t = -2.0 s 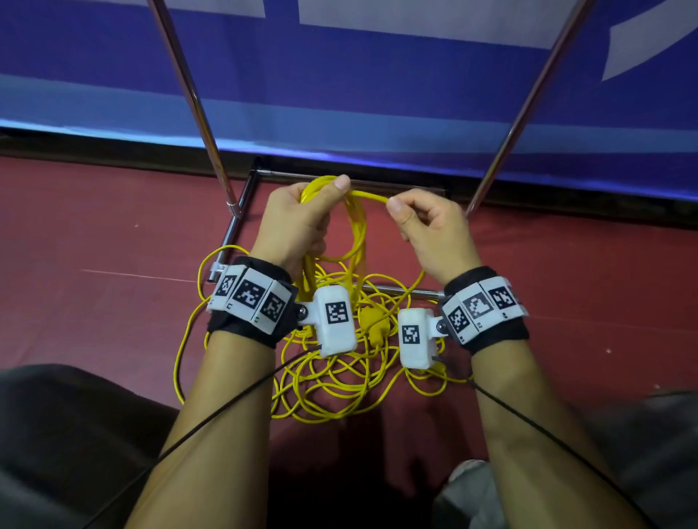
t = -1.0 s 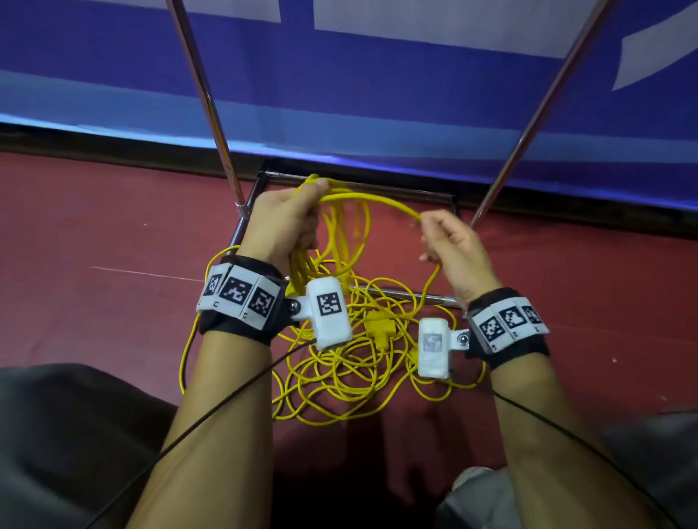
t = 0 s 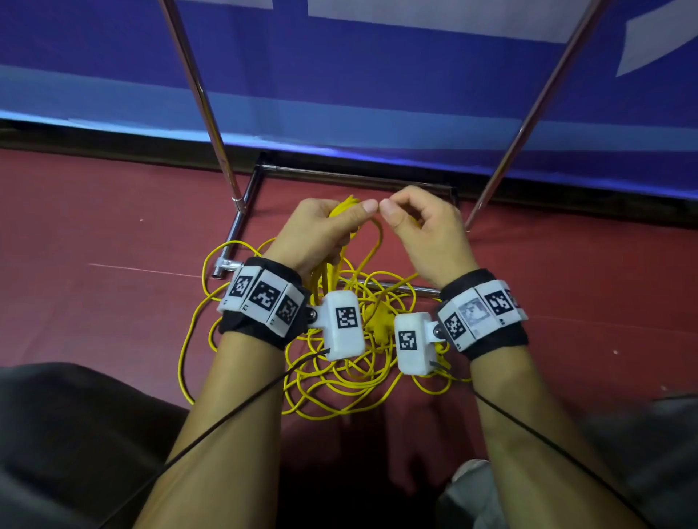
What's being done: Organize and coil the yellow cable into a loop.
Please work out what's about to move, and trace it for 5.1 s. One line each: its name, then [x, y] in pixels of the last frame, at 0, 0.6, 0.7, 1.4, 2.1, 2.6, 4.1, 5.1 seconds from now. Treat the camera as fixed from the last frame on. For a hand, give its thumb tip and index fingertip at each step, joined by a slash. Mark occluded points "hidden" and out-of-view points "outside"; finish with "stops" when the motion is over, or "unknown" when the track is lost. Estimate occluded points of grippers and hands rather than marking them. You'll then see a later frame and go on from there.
yellow cable: [333, 277] [352, 270] [359, 270] [315, 269] [330, 262] [357, 271] [351, 273] [328, 275]
left hand: [374, 203]/[351, 228] [356, 185]/[339, 218] [334, 173]/[323, 208] [326, 183]/[324, 207] [367, 193]/[353, 203] [392, 233]/[368, 238] [369, 212]/[351, 226] [371, 193]/[357, 222]
right hand: [384, 202]/[386, 217] [378, 232]/[390, 249] [388, 246]/[397, 261] [365, 265]/[361, 267] [412, 210]/[409, 228] [382, 226]/[384, 228] [379, 213]/[389, 230] [409, 200]/[417, 217]

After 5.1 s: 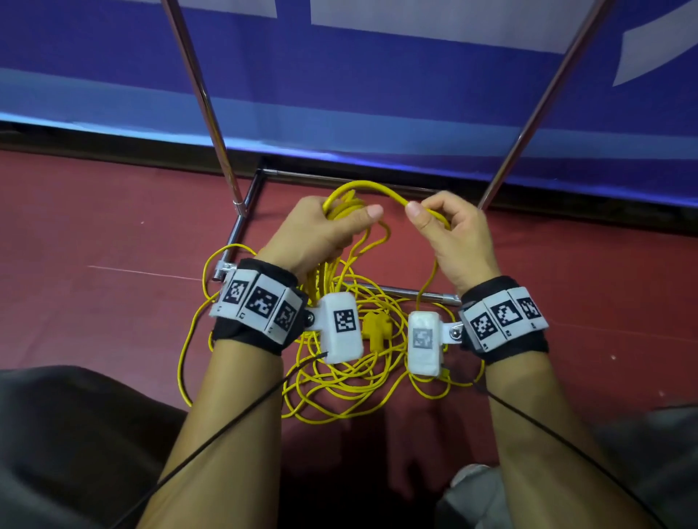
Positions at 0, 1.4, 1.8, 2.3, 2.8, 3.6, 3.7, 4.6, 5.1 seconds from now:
yellow cable: [329, 279] [335, 273] [361, 284] [354, 288] [338, 268] [347, 282] [367, 276] [377, 275] [306, 274]
left hand: [373, 199]/[358, 227] [342, 193]/[347, 216] [395, 221]/[381, 229] [394, 234]/[365, 246] [334, 184]/[328, 203] [387, 195]/[381, 232] [381, 199]/[358, 222] [362, 198]/[361, 215] [341, 192]/[333, 214]
right hand: [409, 206]/[417, 222] [364, 247]/[351, 242] [387, 218]/[409, 232] [393, 222]/[397, 232] [417, 231]/[416, 250] [379, 202]/[382, 221] [387, 204]/[392, 227] [381, 233]/[388, 245] [428, 186]/[413, 208]

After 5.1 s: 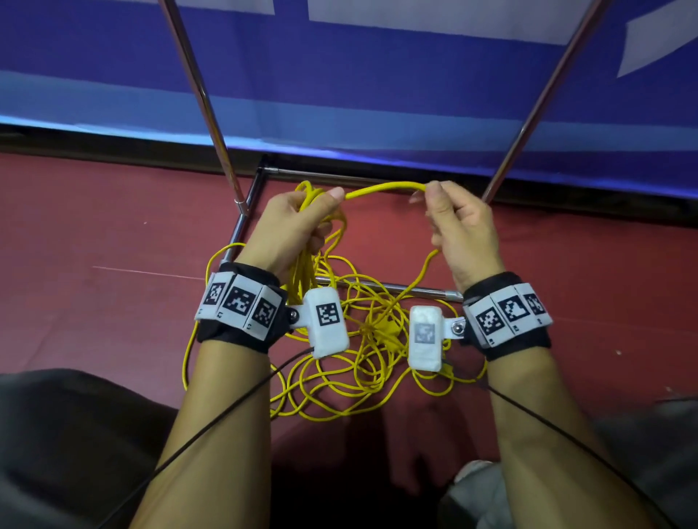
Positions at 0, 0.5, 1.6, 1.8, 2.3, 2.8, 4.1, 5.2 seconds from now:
yellow cable: [305, 273] [373, 281] [311, 275] [334, 272] [371, 275] [323, 219] [315, 240] [328, 244]
left hand: [340, 190]/[332, 213] [377, 204]/[363, 224] [323, 185]/[313, 201] [351, 185]/[351, 204] [415, 208]/[399, 220] [420, 158]/[390, 153] [367, 171]/[351, 177] [375, 172]/[355, 179]
right hand: [427, 183]/[413, 205] [379, 222]/[388, 243] [391, 238]/[391, 238] [363, 251]/[352, 248] [395, 196]/[413, 223] [408, 128]/[409, 150] [415, 173]/[422, 190] [400, 172]/[402, 206]

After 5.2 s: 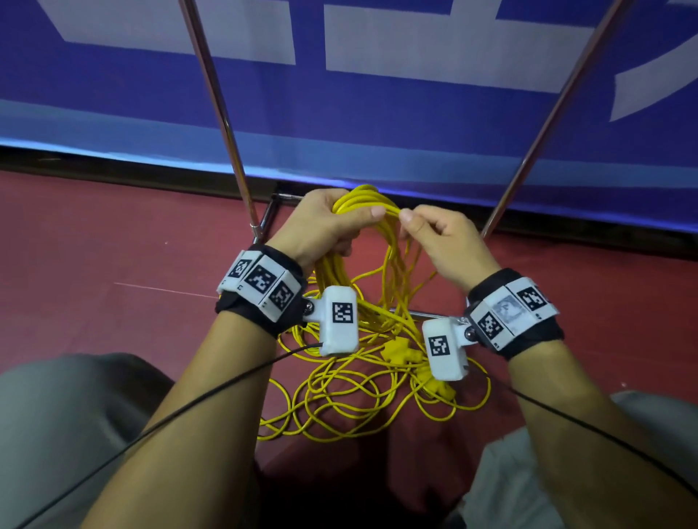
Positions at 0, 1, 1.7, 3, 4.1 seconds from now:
yellow cable: [336, 273] [335, 278] [301, 262] [361, 274] [353, 280]
left hand: [379, 211]/[361, 218] [395, 238]/[374, 246] [312, 175]/[310, 198] [405, 227]/[393, 233] [402, 232]/[388, 228]
right hand: [401, 211]/[404, 240] [411, 237]/[407, 219] [441, 228]/[437, 223] [423, 212]/[432, 220] [399, 222]/[414, 250]

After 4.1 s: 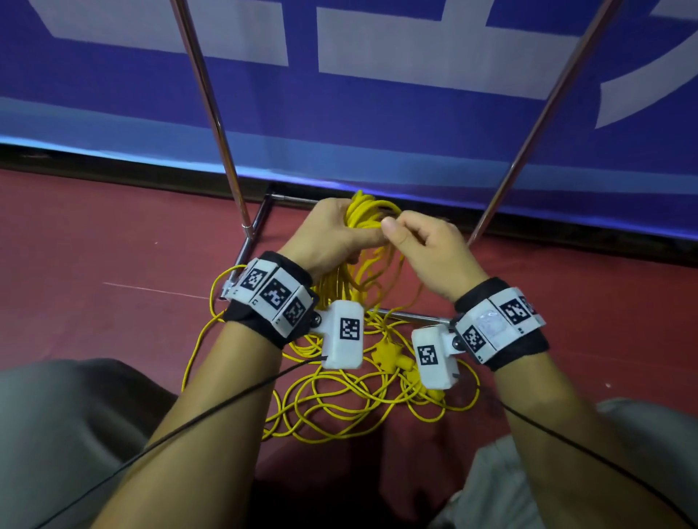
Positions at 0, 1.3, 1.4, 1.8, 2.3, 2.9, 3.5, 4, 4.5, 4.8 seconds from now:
yellow cable: [342, 281] [342, 282] [346, 281] [358, 277] [291, 268] [344, 277] [353, 269] [339, 286] [314, 262] [310, 280]
left hand: [391, 234]/[378, 231] [381, 227]/[370, 234] [378, 218]/[373, 226] [367, 190]/[361, 208] [309, 183]/[294, 205] [381, 214]/[375, 232] [355, 213]/[352, 213] [385, 242]/[370, 238] [328, 204]/[321, 200] [345, 236]/[330, 233]
right hand: [388, 225]/[403, 252] [400, 212]/[401, 222] [392, 225]/[399, 233] [403, 241]/[417, 257] [448, 212]/[450, 209] [382, 241]/[396, 239] [411, 254]/[415, 268] [388, 231]/[390, 234] [404, 255]/[404, 267] [424, 200]/[416, 219]

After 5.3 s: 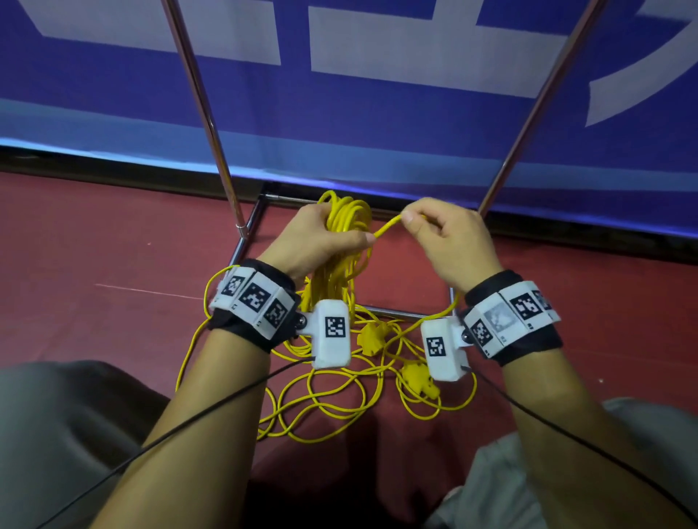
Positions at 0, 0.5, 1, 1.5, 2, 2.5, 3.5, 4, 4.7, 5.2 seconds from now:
yellow cable: [333, 278] [347, 290] [324, 284] [325, 283] [329, 267] [301, 278] [308, 278] [343, 294] [340, 289] [318, 295]
left hand: [377, 242]/[360, 235] [378, 233]/[372, 237] [368, 234]/[356, 232] [376, 233]/[363, 236] [307, 171]/[304, 194] [317, 187]/[316, 208] [356, 227]/[340, 227] [377, 238]/[368, 239] [369, 239]/[358, 240] [372, 251]/[356, 246]
right hand: [407, 214]/[401, 223] [373, 222]/[386, 237] [392, 216]/[397, 230] [396, 222]/[405, 229] [397, 242]/[414, 267] [373, 269]/[364, 265] [420, 204]/[415, 222] [376, 227]/[395, 246] [370, 228]/[382, 248] [375, 222]/[384, 244]

